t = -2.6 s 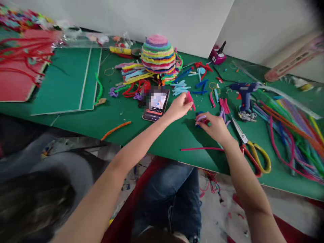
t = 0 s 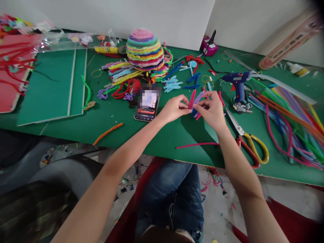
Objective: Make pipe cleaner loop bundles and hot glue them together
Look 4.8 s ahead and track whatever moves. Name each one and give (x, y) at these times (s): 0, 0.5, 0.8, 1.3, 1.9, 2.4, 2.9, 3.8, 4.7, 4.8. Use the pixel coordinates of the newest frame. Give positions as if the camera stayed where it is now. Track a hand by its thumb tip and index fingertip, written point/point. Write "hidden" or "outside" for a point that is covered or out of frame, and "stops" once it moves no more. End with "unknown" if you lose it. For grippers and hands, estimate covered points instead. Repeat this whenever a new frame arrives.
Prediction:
left hand: (192, 112)/(187, 106) (193, 114)/(193, 104) (193, 106)/(192, 109) (194, 110)/(192, 113) (193, 110)/(192, 111) (194, 112)/(194, 113) (193, 117)/(194, 108) (193, 112)/(193, 112) stops
right hand: (191, 105)/(202, 98) (191, 104)/(201, 97) (191, 104)/(202, 96) (192, 104)/(201, 96) (191, 104)/(201, 96) (191, 105)/(199, 97) (191, 106)/(193, 109) (191, 105)/(194, 106) stops

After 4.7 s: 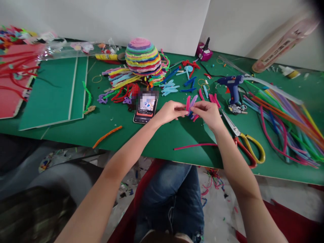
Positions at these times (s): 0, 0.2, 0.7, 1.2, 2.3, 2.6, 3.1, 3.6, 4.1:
pink pipe cleaner loop: (188, 103) (186, 104) (178, 95) (179, 99) (177, 98) stops
lavender pipe cleaner loop: (193, 102) (191, 102) (182, 94) (183, 96) (180, 95) stops
blue hot glue gun: (231, 82) (231, 82) (231, 82) hidden (224, 99) (216, 102) stops
left hand: (189, 113)/(190, 113) (191, 112)/(188, 113) (185, 103)/(186, 99) (188, 102)/(189, 101) (187, 98)/(185, 101) stops
right hand: (189, 109)/(191, 108) (190, 108)/(190, 108) (225, 100)/(226, 99) unknown

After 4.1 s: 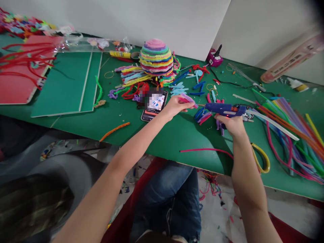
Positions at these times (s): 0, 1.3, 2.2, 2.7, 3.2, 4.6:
pink pipe cleaner loop: (185, 101) (185, 102) (185, 100) (185, 98) (189, 104) (189, 107)
lavender pipe cleaner loop: (188, 99) (189, 100) (189, 98) (190, 96) (193, 103) (194, 105)
blue hot glue gun: (226, 109) (241, 103) stops
left hand: (195, 102)/(193, 103) (196, 106)/(194, 106) (194, 104)/(193, 103) (192, 105)/(190, 104) (195, 112)/(193, 112) (195, 116)/(194, 114)
right hand: (215, 116)/(218, 115) (230, 105)/(235, 105) (205, 111)/(209, 112) (202, 110)/(207, 106) (205, 104)/(206, 103) (199, 106)/(201, 105)

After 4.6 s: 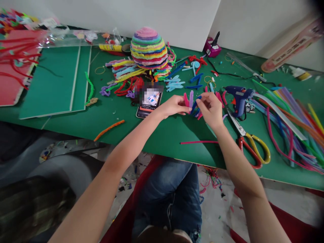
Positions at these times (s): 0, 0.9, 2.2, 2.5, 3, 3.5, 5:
pink pipe cleaner loop: (186, 101) (186, 101) (183, 111) (182, 105) stops
lavender pipe cleaner loop: (191, 99) (192, 100) (186, 106) (185, 105) (185, 105) (185, 107) (186, 104)
dark blue pipe cleaner loop: (195, 103) (195, 103) (190, 108) (189, 105) (189, 105) (189, 107) (189, 108)
left hand: (193, 110)/(191, 108) (191, 110)/(190, 109) (182, 106)/(184, 107) (183, 116)/(186, 114) (185, 116)/(187, 116) (183, 114)/(186, 113) (189, 120)/(189, 115)
right hand: (196, 99)/(199, 98) (196, 101)/(198, 99) (195, 107)/(192, 103) (189, 113)/(188, 112) (189, 115)/(186, 112) (192, 113)/(189, 109) (194, 109)/(187, 108)

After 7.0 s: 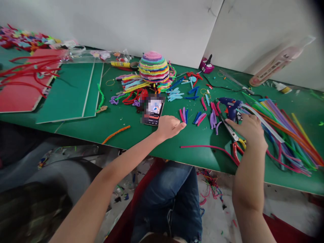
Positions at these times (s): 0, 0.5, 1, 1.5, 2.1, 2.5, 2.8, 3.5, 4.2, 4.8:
pink pipe cleaner loop: (181, 115) (182, 118) (183, 118) (182, 119) (185, 120) (180, 103) stops
lavender pipe cleaner loop: (184, 114) (184, 116) (184, 118) (184, 114) (187, 114) (183, 101) (181, 101) (180, 103) (181, 102) (181, 100)
dark blue pipe cleaner loop: (186, 115) (187, 116) (186, 117) (186, 114) (190, 114) (187, 102) stops
blue hot glue gun: (231, 105) (231, 105) (231, 105) (231, 101) (230, 96) (228, 100) (224, 106) (221, 113) (220, 114) (218, 116)
left hand: (187, 122)/(176, 130) (184, 111)/(182, 112) (183, 113)/(186, 112) (187, 115)/(182, 111) (189, 121)/(189, 108) (188, 109)/(187, 101) (187, 106)/(186, 103) (188, 108)/(187, 105) (189, 105)/(188, 105) (188, 104)/(186, 104)
right hand: (227, 119)/(240, 116) (205, 116)/(205, 114) (224, 122)/(232, 125) unknown

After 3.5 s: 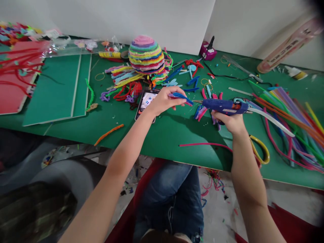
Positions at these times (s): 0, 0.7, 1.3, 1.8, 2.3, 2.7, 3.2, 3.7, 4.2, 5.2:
pink pipe cleaner loop: (174, 97) (176, 97) (175, 95) (173, 94) (175, 94) (177, 95) (180, 98) (179, 96) (181, 99) (184, 105)
lavender pipe cleaner loop: (177, 97) (179, 95) (178, 93) (174, 91) (179, 92) (181, 93) (183, 96) (183, 94) (185, 97) (188, 103)
dark blue pipe cleaner loop: (181, 97) (183, 96) (182, 94) (180, 90) (184, 93) (185, 94) (187, 98) (188, 96) (190, 98) (193, 106)
dark blue pipe cleaner loop: (197, 112) (197, 112) (197, 112) (197, 112) (197, 112) (197, 112) (197, 112) (199, 112) (202, 104) (198, 104)
blue hot glue gun: (225, 107) (224, 107) (221, 110) (239, 95) stops
left hand: (186, 101)/(185, 98) (187, 99)/(187, 98) (186, 97)/(184, 97) (184, 96)/(180, 96) (184, 97)/(182, 97) (185, 97)/(183, 98) (187, 102)/(185, 103) (188, 100)/(185, 101) (191, 104)/(186, 104) (191, 114)/(189, 111)
right hand: (211, 113)/(216, 115) (211, 114)/(216, 115) (215, 114)/(219, 112) (231, 99)/(238, 100) (220, 108)/(226, 112) (195, 111)/(198, 106) (199, 108)/(198, 97) (196, 112)/(195, 106) (195, 109)/(200, 96) (192, 110)/(199, 98)

